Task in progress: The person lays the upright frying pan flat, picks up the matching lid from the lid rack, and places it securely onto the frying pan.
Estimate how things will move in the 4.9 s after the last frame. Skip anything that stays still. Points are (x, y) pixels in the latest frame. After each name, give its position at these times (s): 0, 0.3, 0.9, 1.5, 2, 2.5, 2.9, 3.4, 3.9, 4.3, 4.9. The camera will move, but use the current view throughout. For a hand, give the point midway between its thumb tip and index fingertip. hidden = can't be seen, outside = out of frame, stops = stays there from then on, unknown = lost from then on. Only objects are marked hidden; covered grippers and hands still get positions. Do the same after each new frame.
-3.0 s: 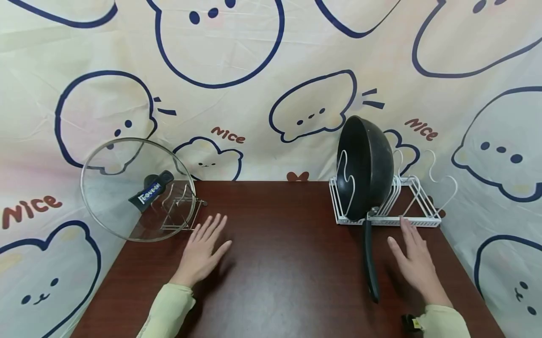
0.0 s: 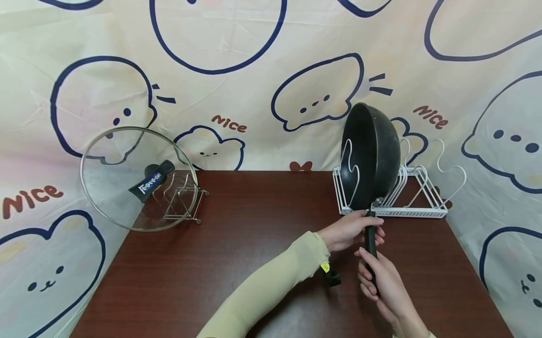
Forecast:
black frying pan: (371, 158) (370, 158) (370, 157) (370, 157) (371, 157) (371, 158) (371, 157) (372, 156) (373, 153) (374, 152) (377, 148)
right hand: (353, 250) (353, 256) (354, 259) (351, 260) (352, 261) (352, 260) (353, 259) stops

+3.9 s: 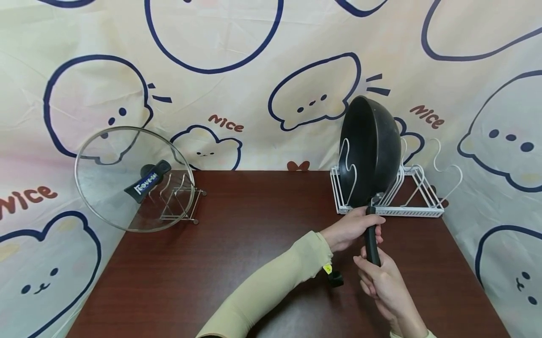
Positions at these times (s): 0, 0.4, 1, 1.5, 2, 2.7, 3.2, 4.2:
black frying pan: (370, 153) (371, 152) (374, 147) (378, 143) (380, 140) (390, 134) (396, 130) (412, 122)
left hand: (378, 220) (377, 220) (380, 218) (382, 218) (384, 219) (389, 219) (390, 219) (402, 220)
right hand: (352, 257) (352, 257) (354, 257) (355, 258) (355, 259) (356, 260) (356, 261) (361, 267)

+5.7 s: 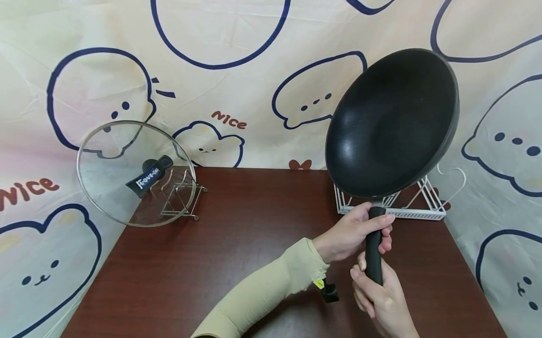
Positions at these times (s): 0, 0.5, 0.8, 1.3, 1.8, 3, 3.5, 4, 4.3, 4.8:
black frying pan: (391, 127) (383, 130) (377, 133) (365, 138) (358, 141) (344, 150) (340, 153) (335, 156) (332, 159) (326, 162)
left hand: (385, 221) (378, 221) (375, 221) (367, 221) (361, 222) (349, 221) (346, 223) (342, 224) (339, 224) (335, 225)
right hand: (351, 271) (346, 271) (343, 272) (338, 273) (333, 273) (326, 272) (324, 274) (321, 275) (319, 275) (316, 275)

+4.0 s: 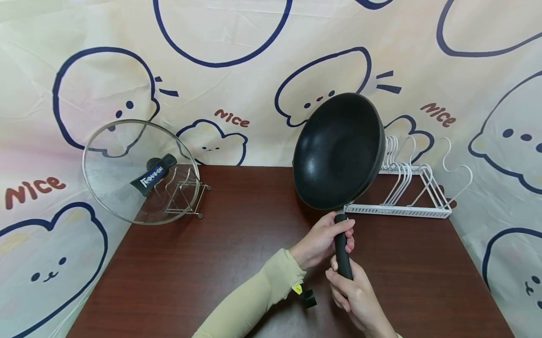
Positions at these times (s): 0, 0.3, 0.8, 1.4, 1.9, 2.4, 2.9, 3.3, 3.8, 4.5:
black frying pan: (339, 154) (335, 157) (329, 160) (324, 165) (323, 169) (320, 171) (318, 172) (315, 173) (311, 173) (307, 174)
left hand: (345, 222) (342, 222) (338, 224) (333, 225) (332, 226) (331, 226) (329, 226) (327, 226) (325, 225) (322, 225)
right hand: (324, 273) (322, 274) (319, 274) (315, 272) (315, 274) (314, 272) (313, 272) (311, 272) stops

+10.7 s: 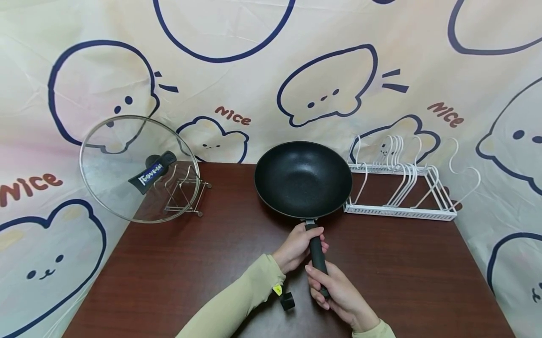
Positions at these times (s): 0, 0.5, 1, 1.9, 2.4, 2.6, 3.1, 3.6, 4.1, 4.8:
left hand: (317, 229) (317, 229) (317, 228) (303, 234) (271, 204) (253, 184) (193, 147) (165, 163) (146, 172) (146, 173)
right hand: (302, 269) (301, 269) (301, 269) (303, 267) (302, 257) (302, 254) stops

